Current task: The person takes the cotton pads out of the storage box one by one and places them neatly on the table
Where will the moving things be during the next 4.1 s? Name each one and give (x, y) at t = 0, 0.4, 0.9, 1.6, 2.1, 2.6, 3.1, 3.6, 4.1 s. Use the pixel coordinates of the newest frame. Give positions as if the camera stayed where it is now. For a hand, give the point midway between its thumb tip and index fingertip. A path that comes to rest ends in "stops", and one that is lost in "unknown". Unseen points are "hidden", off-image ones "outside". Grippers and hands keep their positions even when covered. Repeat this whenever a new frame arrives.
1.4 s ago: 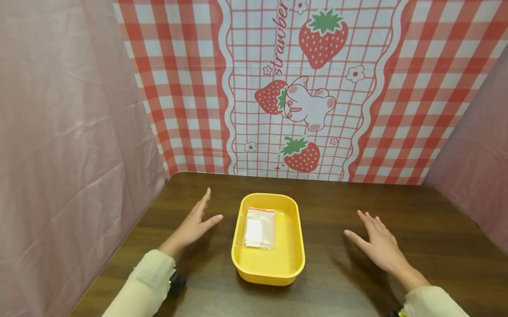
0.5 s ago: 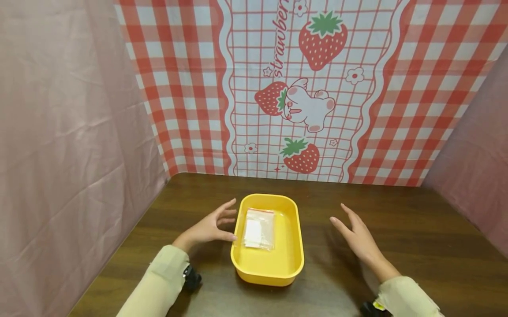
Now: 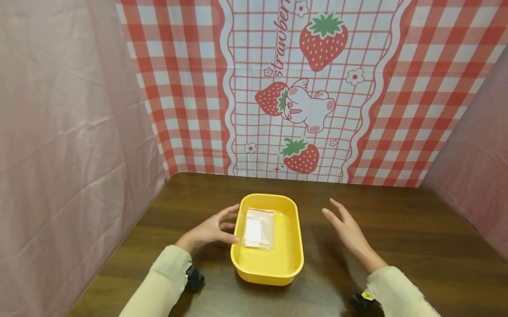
right hand: (331, 202) (324, 196) (311, 188) (296, 183) (277, 185) (260, 202) (254, 221) (257, 228) (255, 223)

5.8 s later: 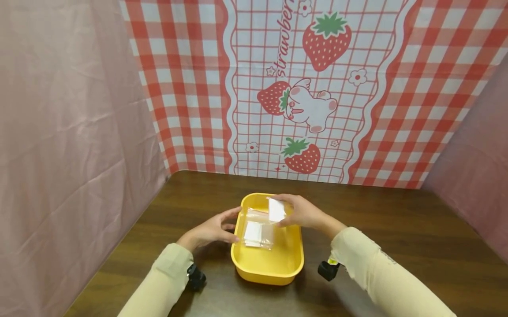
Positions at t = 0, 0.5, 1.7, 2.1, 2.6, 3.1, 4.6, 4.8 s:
cotton pad in clear zip bag: (279, 210) (293, 209) (321, 228) (324, 233) (323, 235) (323, 234) (321, 228) (321, 228)
right hand: (279, 210) (290, 209) (319, 228) (322, 232) (322, 237) (322, 225) (305, 197) (299, 195)

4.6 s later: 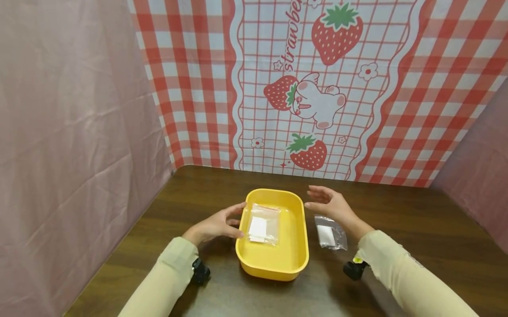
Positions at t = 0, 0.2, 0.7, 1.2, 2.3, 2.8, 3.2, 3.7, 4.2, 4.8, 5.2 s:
cotton pad in clear zip bag: (264, 225) (264, 225) (264, 225) (264, 225) (264, 225) (262, 225) (262, 223) (262, 215) (266, 208) (275, 205) (283, 207)
right hand: (311, 195) (305, 192) (290, 189) (277, 188) (260, 210) (262, 224) (262, 222) (262, 215) (267, 208) (276, 204) (283, 205)

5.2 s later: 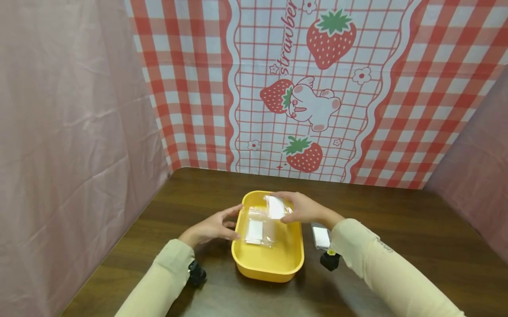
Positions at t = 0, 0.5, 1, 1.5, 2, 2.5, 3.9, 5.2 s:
cotton pad in clear zip bag: (279, 208) (298, 207) (315, 212) (332, 219) (346, 228) (357, 238) (355, 238) (346, 231)
right hand: (279, 206) (297, 206) (313, 211) (330, 219) (345, 228) (356, 237) (354, 226) (327, 205)

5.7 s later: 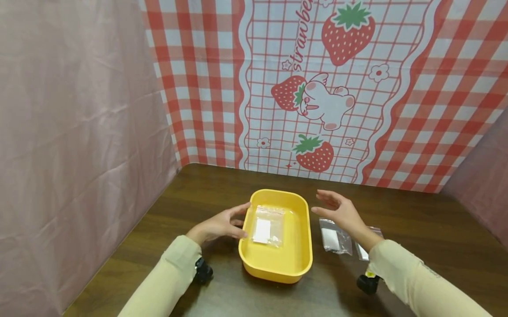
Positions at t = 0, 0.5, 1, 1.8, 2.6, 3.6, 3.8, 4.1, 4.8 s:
cotton pad in clear zip bag: (268, 226) (268, 226) (268, 226) (268, 226) (268, 226) (265, 225) (265, 223) (266, 220) (272, 209)
right hand: (318, 199) (300, 190) (286, 185) (273, 183) (263, 209) (267, 226) (267, 224) (267, 219) (272, 209)

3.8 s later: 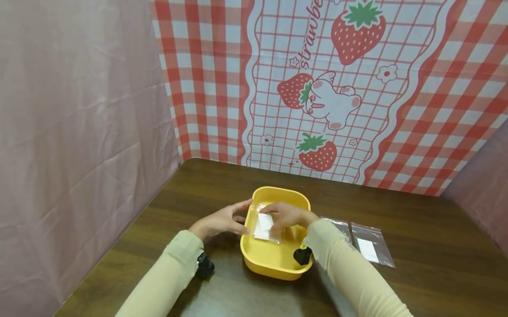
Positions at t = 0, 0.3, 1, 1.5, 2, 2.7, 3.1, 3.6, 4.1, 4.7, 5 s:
cotton pad in clear zip bag: (268, 221) (269, 217) (275, 207) (283, 203) (297, 203) (320, 207) (334, 216) (358, 226) (379, 239) (403, 249) (411, 252)
right hand: (270, 222) (270, 217) (276, 206) (283, 202) (296, 201) (319, 207) (332, 215) (354, 226) (374, 237) (399, 247) (407, 251)

